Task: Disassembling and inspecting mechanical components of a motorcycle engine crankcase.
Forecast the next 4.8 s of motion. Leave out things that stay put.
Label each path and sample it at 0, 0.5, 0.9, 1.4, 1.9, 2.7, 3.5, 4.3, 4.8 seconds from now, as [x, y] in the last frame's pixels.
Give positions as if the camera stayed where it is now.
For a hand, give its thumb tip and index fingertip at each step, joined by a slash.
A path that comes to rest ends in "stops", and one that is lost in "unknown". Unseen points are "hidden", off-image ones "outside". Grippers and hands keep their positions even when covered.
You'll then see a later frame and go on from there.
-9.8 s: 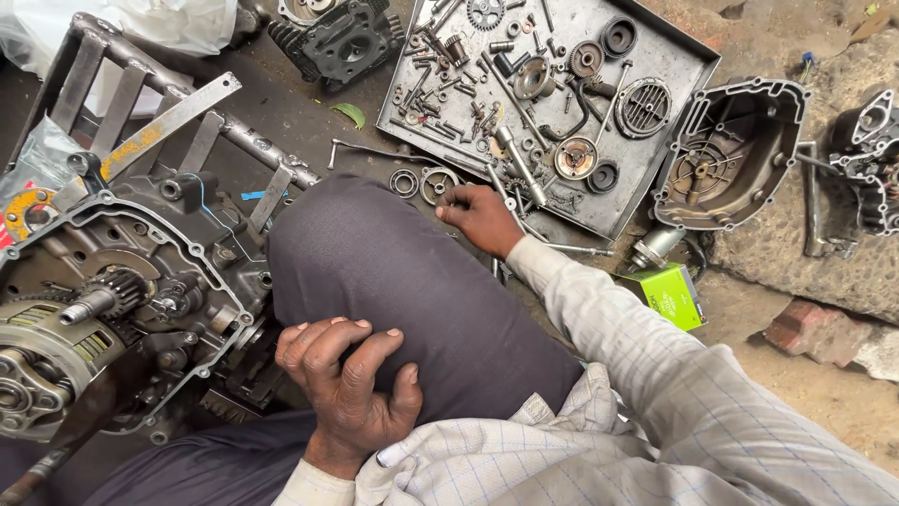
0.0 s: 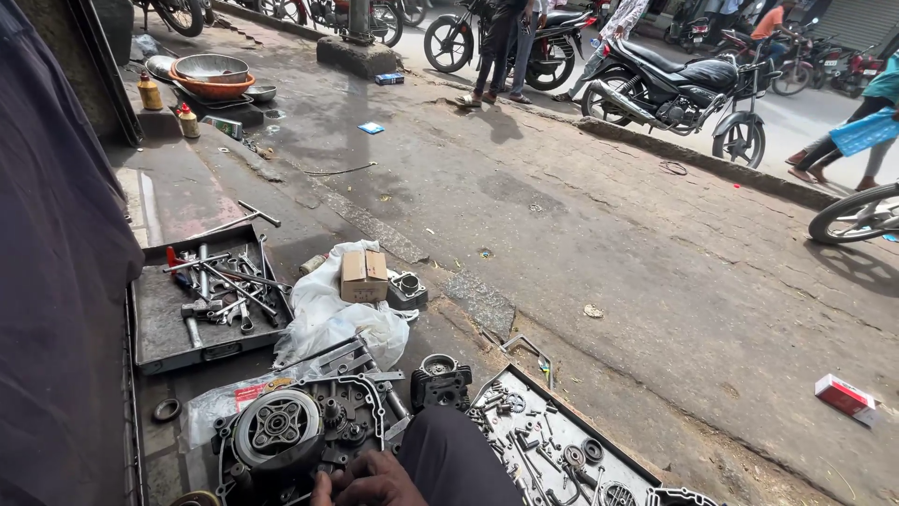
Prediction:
small dark bolt: hidden hidden hidden hidden [378, 467] hidden [337, 447] [315, 499] [319, 495]
handful of small metal fasteners: hidden hidden hidden hidden hidden [359, 458] hidden outside outside
right hand: [341, 500]/[345, 505] [355, 500]/[357, 498] [371, 473]/[371, 465] [374, 481]/[378, 469] [385, 466]/[377, 454] [435, 384]/[429, 371] [345, 452]/[338, 445] [324, 501]/[319, 493] [323, 500]/[324, 486]

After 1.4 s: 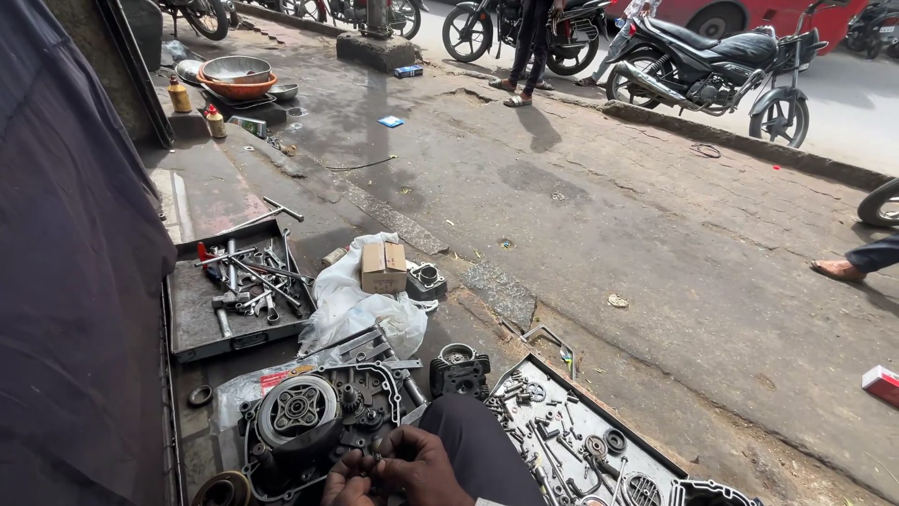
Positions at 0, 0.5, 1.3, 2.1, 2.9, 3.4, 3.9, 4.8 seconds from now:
small dark bolt: hidden [386, 451] hidden [346, 431] [325, 479] [329, 476] outside [335, 459]
handful of small metal fasteners: hidden hidden [368, 441] hidden [309, 503] [300, 503] [309, 501] outside
left hand: [363, 481]/[359, 456] [373, 468]/[364, 449] [370, 445]/[358, 427] outside outside/[304, 485] outside/[293, 488] outside/[299, 494] outside
right hand: [382, 465]/[386, 453] [392, 450]/[385, 438] [436, 367]/[431, 355] [354, 436]/[348, 430] [334, 482]/[329, 474] [332, 481]/[333, 467] outside [339, 466]/[337, 458]

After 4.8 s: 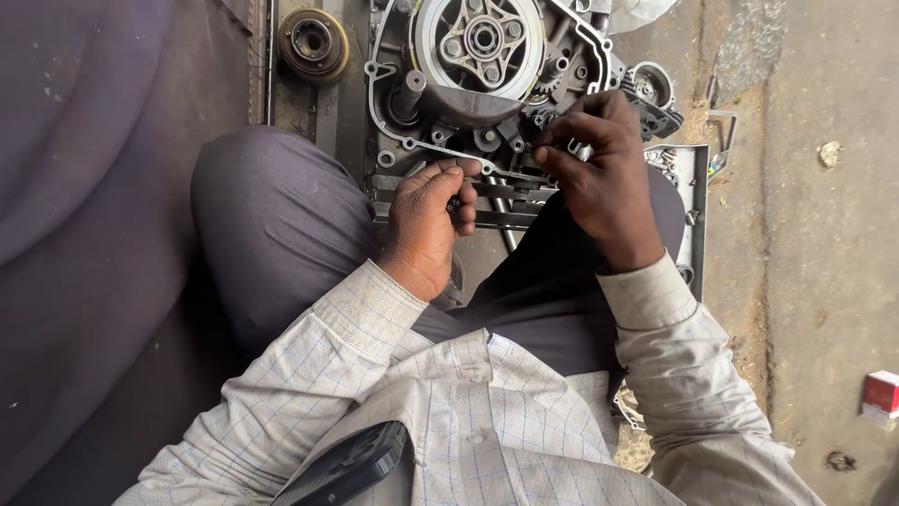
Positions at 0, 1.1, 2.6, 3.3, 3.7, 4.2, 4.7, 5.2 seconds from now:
left hand: [456, 170]/[476, 172] [458, 172]/[474, 146] [438, 168]/[439, 134] [438, 168]/[442, 135] [440, 170]/[444, 135] [442, 168]/[447, 135] [446, 167]/[451, 134] [451, 164]/[456, 132]
right hand: [535, 157]/[542, 148] [533, 152]/[528, 139] [508, 144]/[528, 140] [522, 153]/[532, 145] [517, 146]/[543, 156] [530, 164]/[536, 147] [520, 158]/[549, 149] [529, 150]/[557, 169]

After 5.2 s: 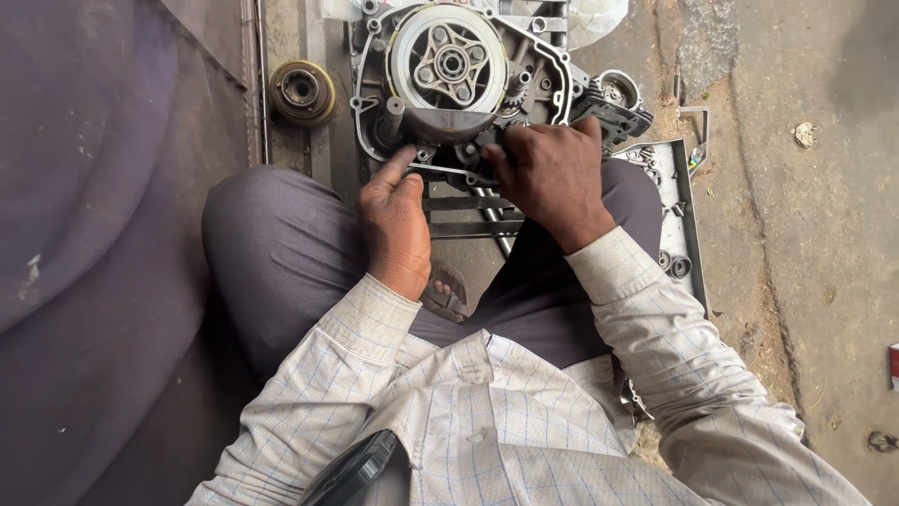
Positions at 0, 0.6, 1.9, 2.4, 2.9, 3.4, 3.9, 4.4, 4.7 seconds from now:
left hand: [416, 177]/[416, 146] [469, 156]/[473, 113] [456, 172]/[457, 106] [455, 177]/[451, 107] [457, 175]/[452, 110] [456, 176]/[451, 108] [450, 179]/[448, 107] [446, 181]/[443, 107] [455, 183]/[446, 111]
right hand: [486, 151]/[516, 164] [546, 125]/[558, 126] [617, 281]/[635, 276] [624, 282]/[640, 277] [624, 281]/[640, 276] [625, 282]/[638, 277] [625, 281]/[636, 278] [624, 286]/[639, 283] [625, 291]/[641, 285]

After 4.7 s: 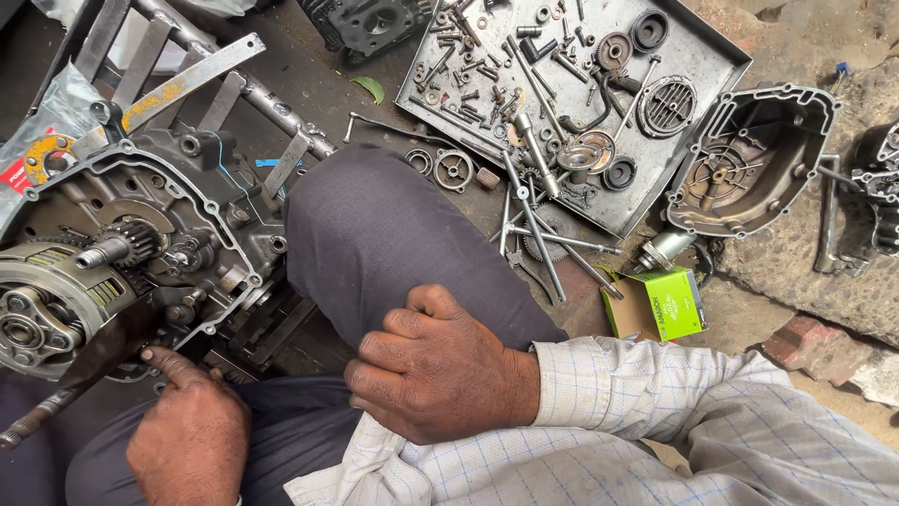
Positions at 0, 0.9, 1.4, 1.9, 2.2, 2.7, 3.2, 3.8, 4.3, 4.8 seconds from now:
chrome socket wrench: [537, 155] [548, 134] [552, 125] hidden hidden hidden [583, 141] stops
right hand: [360, 410]/[371, 389] [487, 160]/[489, 129] [531, 170]/[547, 146] [511, 62]/[498, 17] [507, 48]/[506, 50] [523, 77]/[515, 53] [520, 178]/[518, 147] [534, 210]/[546, 163] [547, 199]/[589, 147] [559, 203]/[567, 176]

